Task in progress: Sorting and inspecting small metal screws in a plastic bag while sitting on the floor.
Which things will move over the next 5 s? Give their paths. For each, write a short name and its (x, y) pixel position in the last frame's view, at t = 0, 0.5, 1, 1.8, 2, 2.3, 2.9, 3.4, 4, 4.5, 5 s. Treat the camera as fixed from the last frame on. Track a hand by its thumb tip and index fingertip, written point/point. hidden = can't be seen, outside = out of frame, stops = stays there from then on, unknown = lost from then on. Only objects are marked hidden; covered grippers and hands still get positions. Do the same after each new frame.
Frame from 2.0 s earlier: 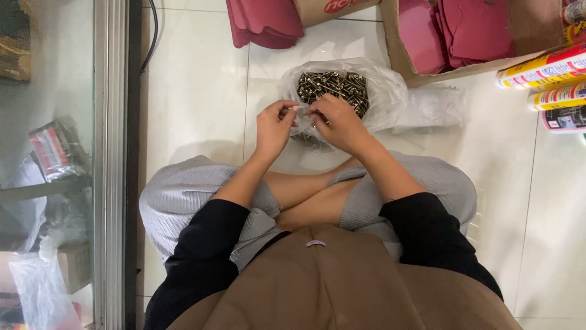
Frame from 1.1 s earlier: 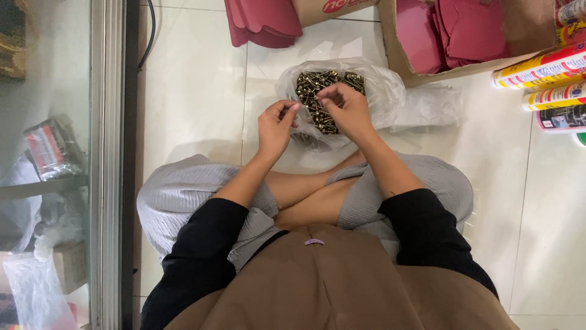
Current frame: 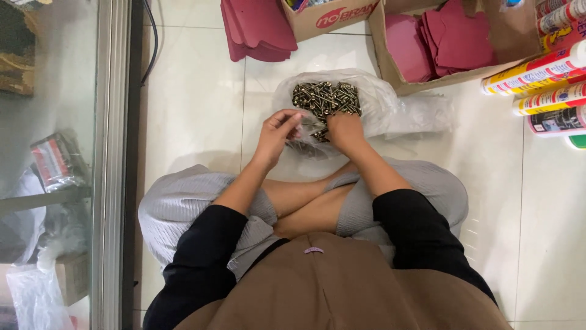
small clear plastic pouch: (307, 128) (297, 124) (296, 122) (291, 122) (295, 122) stops
brass screw: hidden (326, 105) (293, 118) hidden hidden hidden hidden hidden hidden hidden hidden
left hand: (300, 114)/(302, 112) (287, 112)/(293, 111) (288, 109)/(294, 109) (279, 109)/(282, 109) (288, 116)/(284, 109) (293, 132)/(292, 112) (283, 110)/(288, 110) (283, 110)/(286, 112) (288, 113)/(291, 112) stops
right hand: (330, 134)/(333, 125) (328, 106)/(328, 107) (313, 114)/(309, 97) (322, 131)/(326, 126) (324, 131)/(326, 130) (327, 98)/(329, 95) (303, 129)/(303, 119) (318, 120)/(318, 115) (321, 130)/(323, 128) (317, 113)/(317, 102) (331, 111)/(332, 101)

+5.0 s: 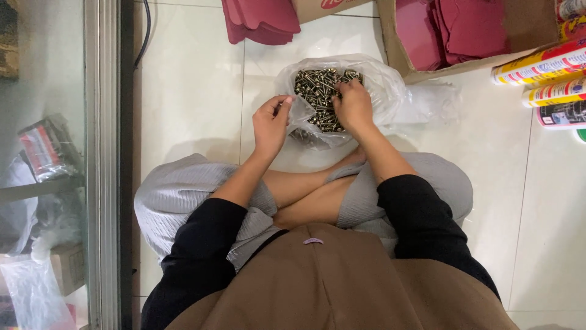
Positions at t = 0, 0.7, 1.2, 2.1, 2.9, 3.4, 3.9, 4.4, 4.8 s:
brass screw: hidden hidden hidden hidden hidden (322, 84) (289, 112) hidden hidden
right hand: (334, 100)/(336, 89) (325, 90)/(324, 89) (325, 114)/(326, 106) (325, 94)/(325, 92) (316, 105)/(317, 98) (328, 91)/(325, 86) (302, 111)/(291, 102) (316, 118)/(315, 110) (326, 91)/(324, 91)

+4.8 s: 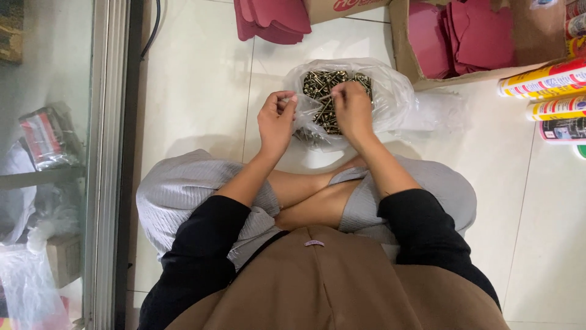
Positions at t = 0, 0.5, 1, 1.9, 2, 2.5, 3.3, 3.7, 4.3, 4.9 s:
right hand: (335, 93)/(333, 93) (309, 106)/(308, 105) (332, 113)/(328, 109) (319, 103)/(317, 89) (333, 92)/(330, 84) (325, 124)/(327, 115) (315, 110)/(310, 93) (316, 127)/(317, 116) (340, 97)/(335, 93) (341, 89)/(340, 80)

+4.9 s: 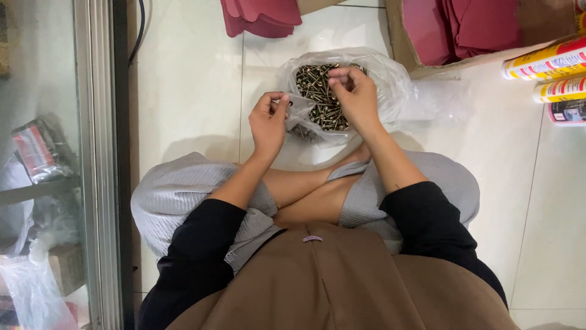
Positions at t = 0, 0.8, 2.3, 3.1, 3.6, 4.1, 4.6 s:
brass screw: hidden hidden hidden hidden hidden (324, 87) (310, 76)
right hand: (333, 82)/(330, 74) (313, 121)/(319, 116) (311, 112)/(308, 105) (333, 103)/(339, 97) (336, 112)/(336, 104) (325, 97)/(325, 93) (321, 82)/(316, 76)

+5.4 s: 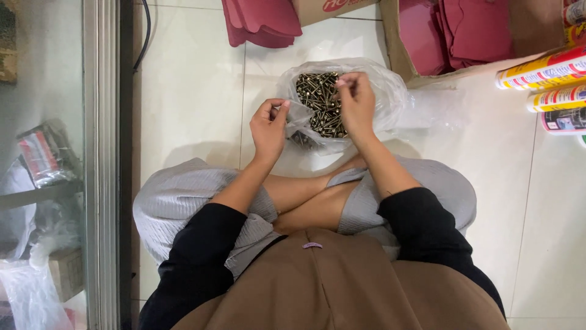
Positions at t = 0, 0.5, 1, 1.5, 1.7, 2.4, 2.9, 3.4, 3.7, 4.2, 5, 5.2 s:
right hand: (342, 81)/(341, 79) (345, 88)/(345, 81) (329, 98)/(329, 94) (337, 78)/(342, 83) (340, 75)/(341, 82) (331, 99)/(331, 96) (330, 112)/(335, 115) (321, 108)/(329, 109) (328, 112)/(331, 99) (332, 110)/(336, 106) (316, 96)/(320, 89) (312, 99)/(315, 88)

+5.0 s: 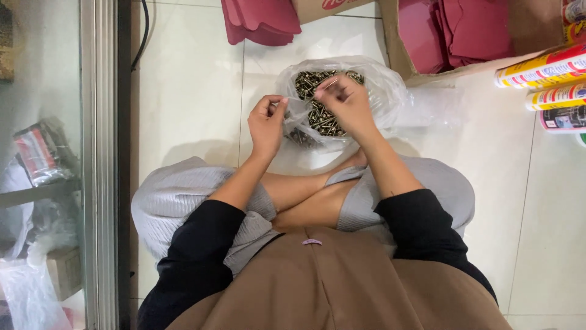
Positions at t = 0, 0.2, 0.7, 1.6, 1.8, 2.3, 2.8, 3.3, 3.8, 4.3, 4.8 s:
right hand: (316, 95)/(319, 88) (311, 98)/(314, 87) (318, 113)/(319, 105) (319, 87)/(318, 81) (317, 89)/(314, 83) (317, 120)/(324, 115) (321, 124)/(330, 127) (309, 91)/(307, 86) (349, 103)/(349, 97) (325, 89)/(328, 91) (338, 83)/(338, 78)

